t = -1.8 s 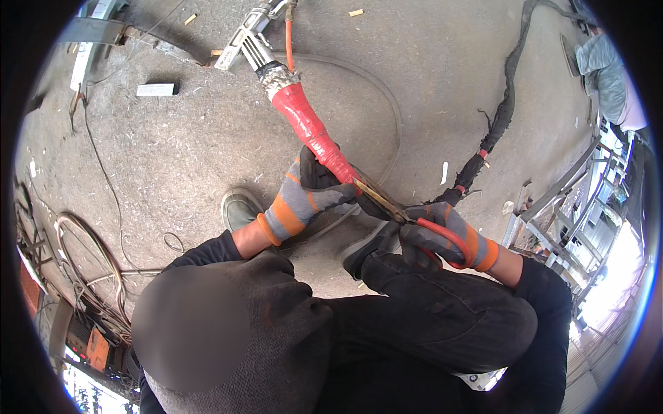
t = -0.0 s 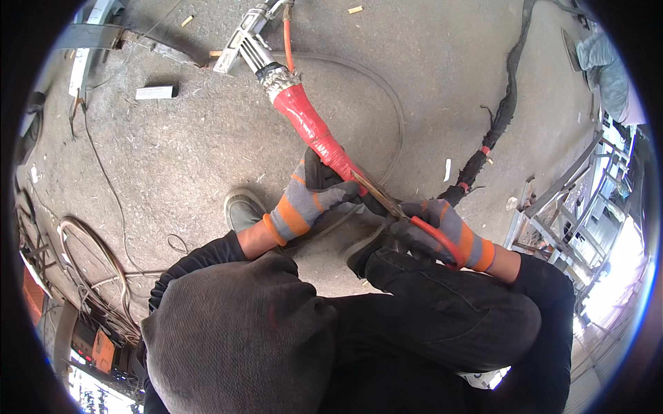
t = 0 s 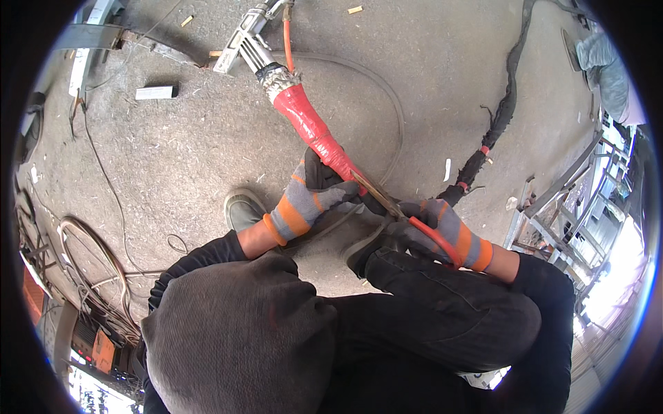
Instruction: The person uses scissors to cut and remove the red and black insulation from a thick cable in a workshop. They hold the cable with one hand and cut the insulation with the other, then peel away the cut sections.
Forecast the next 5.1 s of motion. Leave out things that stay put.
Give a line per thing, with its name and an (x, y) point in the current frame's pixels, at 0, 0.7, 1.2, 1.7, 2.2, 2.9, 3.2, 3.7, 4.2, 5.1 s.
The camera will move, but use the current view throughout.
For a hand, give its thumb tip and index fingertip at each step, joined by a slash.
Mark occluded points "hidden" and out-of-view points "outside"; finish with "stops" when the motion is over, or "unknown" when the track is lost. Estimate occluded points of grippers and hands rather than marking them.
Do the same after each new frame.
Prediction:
red-handled scissors: (406, 217) (439, 210) (414, 208) (408, 206) (399, 205) (410, 203) (411, 204) (404, 203) (402, 197) (351, 148)
welding gun with red-taped handle and thick black cable: (309, 126) (307, 117) stops
left hand: (351, 188)/(341, 151) (350, 179)/(338, 140) (347, 176)/(341, 142) (348, 176)/(341, 143) (347, 174)/(341, 146) (346, 173)/(340, 144) (347, 174)/(340, 143) (349, 173)/(342, 145) (348, 172)/(343, 144) (342, 166)/(346, 151)
right hand: (399, 232)/(392, 221) (417, 215)/(418, 201) (412, 219)/(405, 225) (399, 220)/(394, 222) (389, 220)/(392, 209) (404, 219)/(393, 208) (404, 219)/(398, 221) (394, 216)/(388, 214) (393, 214)/(388, 198) (359, 166)/(356, 142)

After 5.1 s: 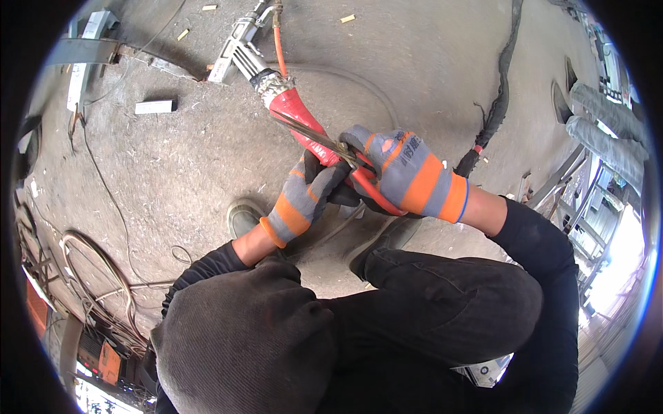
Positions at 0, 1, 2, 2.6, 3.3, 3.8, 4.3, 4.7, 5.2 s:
red-handled scissors: (348, 156) (347, 149) (354, 143) (344, 149) (330, 140) (353, 127) (412, 101) (425, 77) (425, 77)
left hand: (340, 174)/(343, 159) (332, 157)/(341, 149) (342, 168)/(340, 156) (346, 175)/(343, 151) (346, 181)/(342, 155) (343, 184)/(342, 167) (327, 171)/(335, 160) (330, 189)/(342, 149) (336, 188)/(346, 173)
right hand: (357, 173)/(353, 151) (347, 163)/(344, 141) (356, 159)/(356, 135) (353, 156)/(346, 130) (339, 157)/(326, 131) (355, 155)/(349, 121) (401, 111)/(413, 89) (378, 219)/(380, 191) (378, 229)/(381, 199)

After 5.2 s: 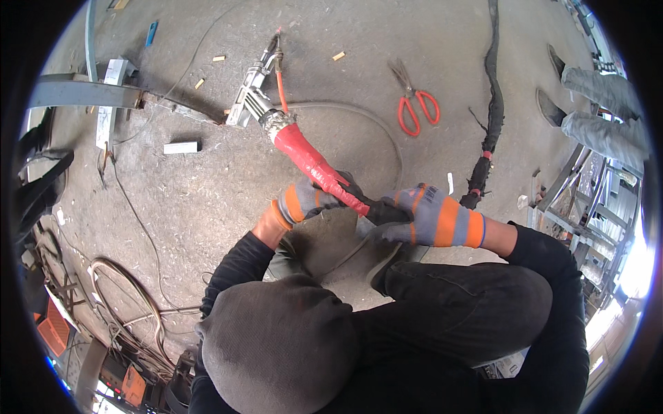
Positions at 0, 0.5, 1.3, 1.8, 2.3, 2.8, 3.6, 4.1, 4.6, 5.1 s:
red-handled scissors: (412, 96) (412, 96) (412, 96) (412, 96) (412, 96) (412, 96) (407, 94) (407, 96) (420, 106) (395, 231)
welding gun with red-taped handle and thick black cable: (306, 156) (292, 166) (284, 177) (295, 179) (304, 183) (303, 184) (308, 187) (305, 189) (308, 186) (308, 184)
left hand: (344, 206)/(352, 193) (310, 230)/(318, 228) (344, 231)/(335, 222) (295, 221)/(310, 212) (314, 233)/(300, 216) (325, 228)/(325, 222) (337, 207)/(330, 199) (336, 217)/(322, 215) (333, 227)/(331, 225) (335, 220)/(329, 218)
right hand: (382, 236)/(384, 211) (371, 239)/(377, 212) (379, 248)/(391, 227) (391, 246)/(402, 225) (391, 244)/(407, 224) (389, 241)/(405, 221) (405, 119)/(405, 92) (405, 113)/(419, 83) (418, 118)/(414, 111) (395, 250)/(389, 244)

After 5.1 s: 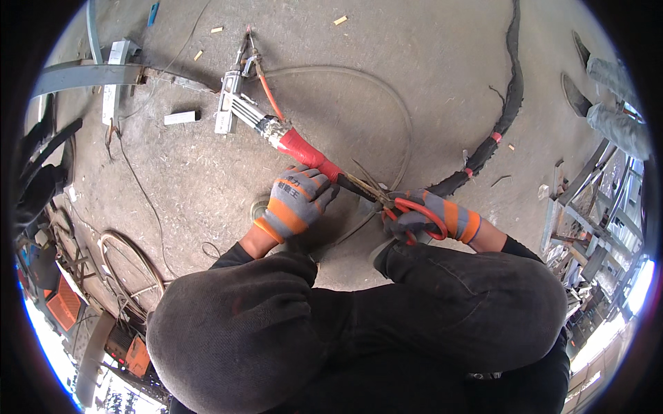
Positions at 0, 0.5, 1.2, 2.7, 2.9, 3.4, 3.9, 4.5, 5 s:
red-handled scissors: (394, 205) (391, 211) (382, 207) (374, 148) (390, 163) (360, 192) (381, 162) (380, 173) (431, 177)
welding gun with red-taped handle and thick black cable: (305, 151) (304, 151) (302, 149) (339, 168) (337, 169) (333, 166) (337, 162) (328, 156) (330, 152)
left hand: (332, 191)/(326, 189) (333, 196)/(328, 192) (330, 201)/(333, 196) (354, 212)/(354, 204) (356, 215)/(356, 208) (356, 215)/(352, 210) (345, 214)/(353, 205) (354, 209)/(339, 187) (344, 201)/(357, 194)
right hand: (396, 228)/(391, 222) (399, 237)/(390, 228) (379, 220)/(379, 209) (373, 176)/(366, 162) (386, 176)/(381, 153) (372, 198)/(359, 178) (369, 175)/(371, 156) (369, 194)/(364, 171) (420, 203)/(411, 178)

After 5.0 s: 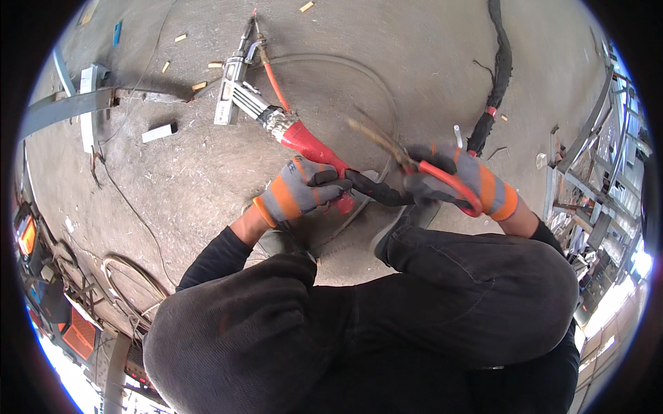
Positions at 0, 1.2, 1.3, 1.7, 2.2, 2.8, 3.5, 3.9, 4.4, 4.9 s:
red-handled scissors: (414, 166) (392, 202) (391, 197) (415, 183) (398, 196) (383, 190) (391, 185) (391, 187) (376, 179) (393, 96)
welding gun with red-taped handle and thick black cable: (310, 146) (305, 143) (302, 138) (295, 141) (298, 138) (295, 135) (287, 127) stops
left hand: (331, 196)/(344, 187) (341, 201)/(355, 187) (337, 198)/(354, 184) (319, 201)/(332, 189) (326, 193)/(338, 184) (331, 194)/(348, 179) (320, 186)/(327, 176) (322, 185)/(332, 175) (328, 188)/(341, 174) (321, 187)/(337, 172)
right hand: (411, 189)/(399, 163) (387, 215)/(383, 212) (386, 215)/(384, 212) (414, 211)/(406, 208) (407, 234)/(391, 222) (371, 203)/(377, 209) (397, 215)/(380, 211) (400, 217)/(377, 207) (365, 201)/(363, 201) (401, 108)/(402, 82)

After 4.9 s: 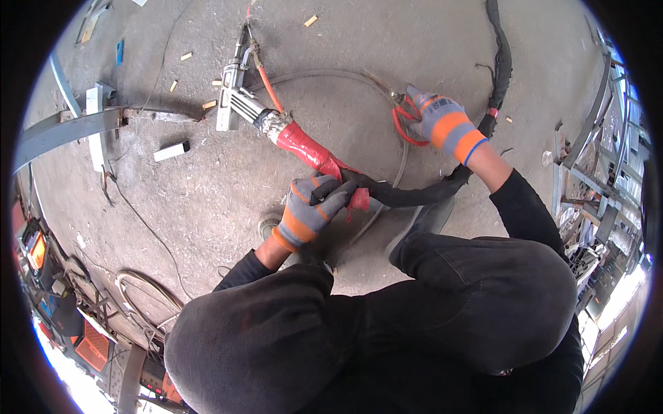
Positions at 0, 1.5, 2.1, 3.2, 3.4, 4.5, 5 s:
welding gun with red-taped handle and thick black cable: (305, 148) (295, 154) (293, 150) (301, 148) (307, 144) (248, 236) (335, 245)
left hand: (338, 202)/(353, 186) (322, 198)/(323, 208) (322, 203)/(321, 192) (274, 133)/(292, 125) (288, 112)/(295, 116) unknown
right hand: (411, 120)/(410, 94) (348, 216)/(336, 193) (352, 198)/(337, 151) (346, 169)/(341, 174) (349, 165)/(343, 159) (392, 252)/(383, 237) (311, 236)/(295, 235)

